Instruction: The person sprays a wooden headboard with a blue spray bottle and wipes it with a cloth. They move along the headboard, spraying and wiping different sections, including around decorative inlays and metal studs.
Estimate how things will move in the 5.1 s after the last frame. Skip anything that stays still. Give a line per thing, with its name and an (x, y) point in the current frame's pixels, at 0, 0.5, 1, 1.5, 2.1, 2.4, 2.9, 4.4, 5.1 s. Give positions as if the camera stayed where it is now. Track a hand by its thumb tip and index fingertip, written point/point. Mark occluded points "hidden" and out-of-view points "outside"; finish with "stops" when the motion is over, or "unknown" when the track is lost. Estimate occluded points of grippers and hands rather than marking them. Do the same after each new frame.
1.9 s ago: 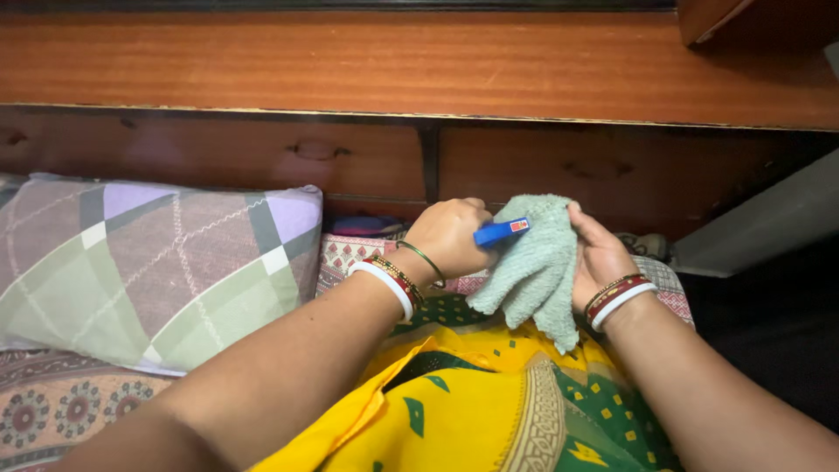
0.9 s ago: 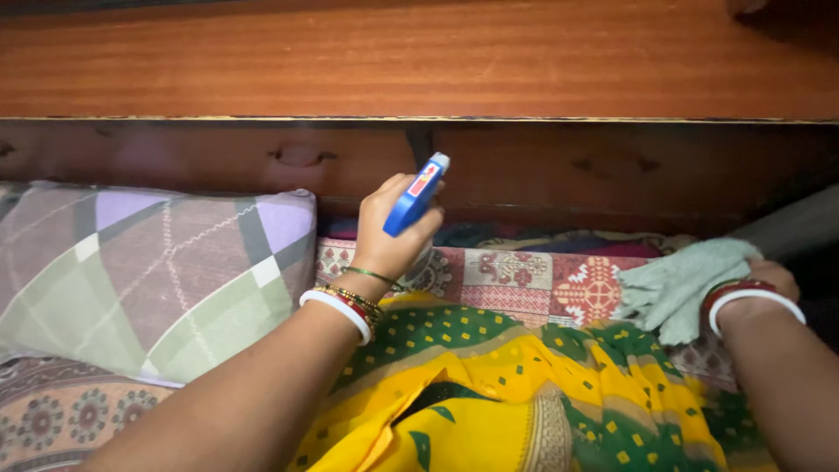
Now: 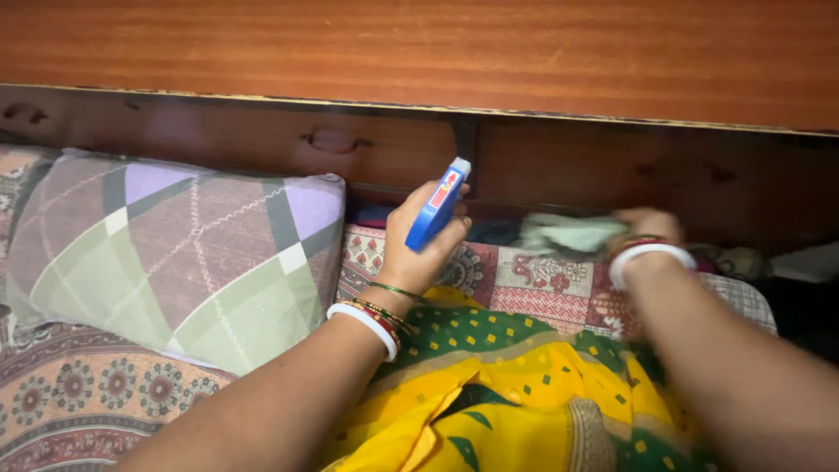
clear spray bottle with blue head: (431, 220) (430, 212) (422, 207) (413, 211) (398, 214) (316, 163) (266, 188) (147, 162) (141, 160)
pale green cloth: (574, 237) (619, 241) (503, 222) (636, 250) (498, 216) (509, 193) (482, 117) (404, 67) (316, 30)
left hand: (465, 222)/(462, 189) (461, 217)/(456, 183) (452, 211)/(449, 180) (444, 213)/(442, 180) (426, 219)/(428, 191) (344, 166)/(343, 137) (271, 125)/(277, 132) (165, 163)/(164, 137) (158, 159)/(161, 140)
right hand: (636, 210)/(634, 206) (650, 209)/(646, 203) (521, 222)/(515, 212) (702, 226)/(695, 218) (522, 195)/(514, 178) (554, 159)/(553, 132) (448, 117)/(464, 64) (380, 54)/(386, 24) (289, 15)/outside

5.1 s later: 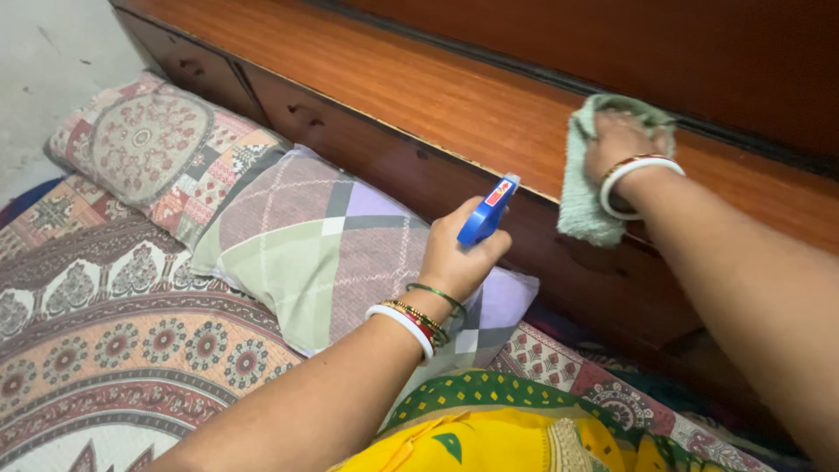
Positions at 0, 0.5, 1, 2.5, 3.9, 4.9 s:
clear spray bottle with blue head: (480, 226) (479, 222) (486, 227) (417, 223) (400, 164) (447, 183)
pale green cloth: (606, 160) (779, 225) (732, 279) (541, 202) (467, 148) (708, 189)
left hand: (503, 234)/(500, 215) (502, 236)/(501, 217) (507, 241)/(504, 220) (438, 168)/(433, 174) (422, 159)/(417, 146) (466, 186)/(457, 166)
right hand: (594, 143)/(599, 107) (776, 197)/(812, 172) (707, 271)/(741, 243) (525, 201)/(507, 164) (449, 132)/(436, 117) (717, 179)/(734, 141)

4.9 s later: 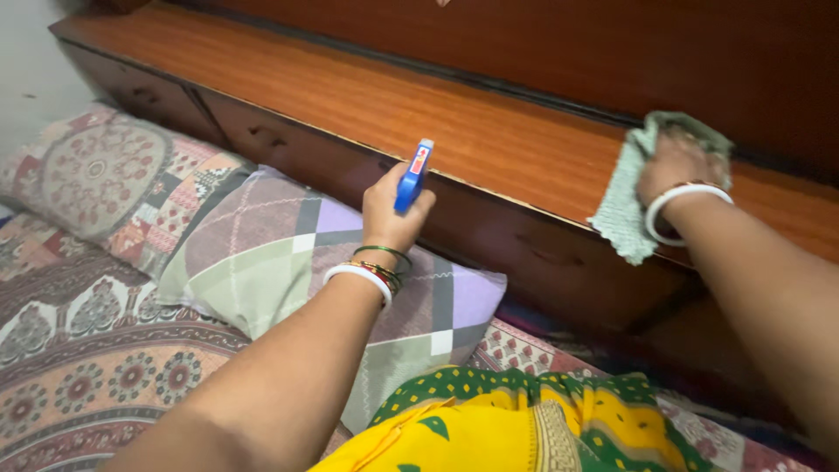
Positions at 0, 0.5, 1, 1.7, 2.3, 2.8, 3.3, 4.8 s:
clear spray bottle with blue head: (410, 191) (427, 207) (428, 199) (486, 225) (509, 218) (489, 224) (497, 229) (472, 214)
pale green cloth: (653, 180) (685, 245) (572, 176) (719, 262) (632, 199) (809, 247) (700, 261) (663, 192)
left hand: (429, 193)/(419, 175) (445, 210)/(436, 181) (445, 202)/(436, 174) (502, 230)/(496, 198) (531, 227)/(523, 206) (513, 233)/(511, 210) (522, 239)/(519, 215) (500, 222)/(496, 199)
right hand: (659, 169)/(670, 134) (677, 230)/(693, 209) (561, 158)/(576, 134) (707, 247)/(735, 220) (634, 169)/(649, 146) (813, 227)/outside (677, 242)/(694, 220) (644, 168)/(670, 143)

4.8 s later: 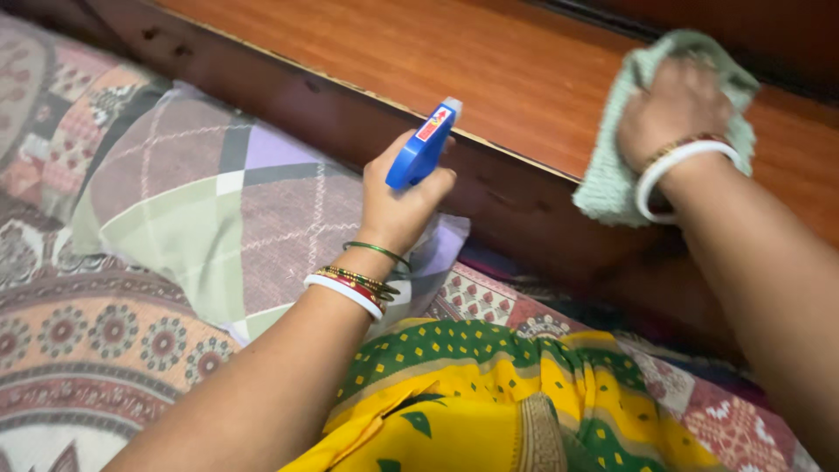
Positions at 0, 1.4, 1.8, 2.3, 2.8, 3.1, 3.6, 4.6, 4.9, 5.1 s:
clear spray bottle with blue head: (414, 161) outside hidden hidden hidden hidden outside outside stops
pale green cloth: (655, 127) outside hidden hidden hidden hidden hidden hidden hidden hidden
left hand: (448, 173)/(445, 141) outside unknown
right hand: (637, 96)/(675, 62) outside unknown

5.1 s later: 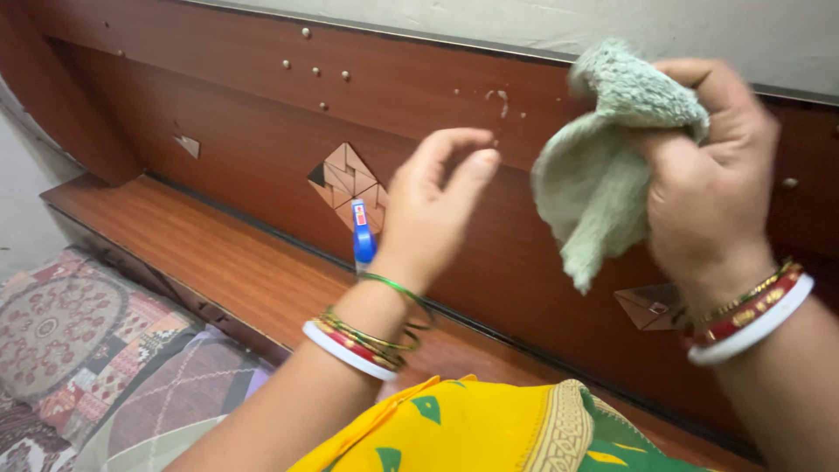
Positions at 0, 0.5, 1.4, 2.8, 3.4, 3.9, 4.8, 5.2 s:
pale green cloth: (610, 157) (548, 227) (451, 87) (544, 103) (775, 124) (379, 70) (685, 135) (438, 74)
left hand: (490, 160)/(487, 140) (523, 164)/(524, 168) (449, 127)/(445, 64) (638, 87)/(661, 63) outside (424, 56)/(447, 30) (697, 164)/(763, 109) (447, 118)/(447, 45)
right hand: (651, 124)/(637, 87) (618, 181)/(631, 160) (759, 144)/(749, 132) (762, 128)/(753, 113) outside outside outside outside

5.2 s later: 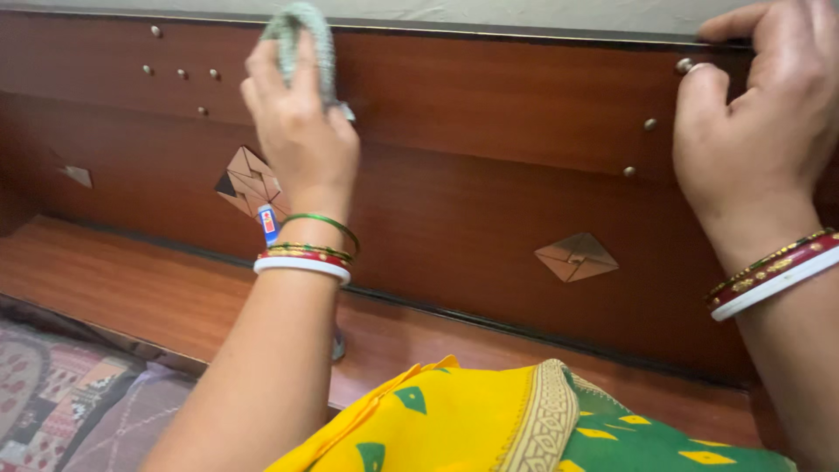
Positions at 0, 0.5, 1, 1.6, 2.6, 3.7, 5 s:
pale green cloth: (304, 63) (529, 153) (372, 110) (354, 109) (217, 56) (363, 85) (510, 53)
left hand: (329, 109)/(304, 31) (513, 183)/(532, 142) (331, 79)/(302, 70) (359, 95)/(333, 66) (255, 98)/(215, 21) (426, 61)/(444, 28) (548, 47)/(580, 15)
right hand: (733, 99)/(720, 80) (739, 105)/(725, 83) (731, 109)/(715, 90) (727, 111)/(714, 92) (722, 108)/(713, 85) (708, 110)/(701, 86) (705, 113)/(701, 79)

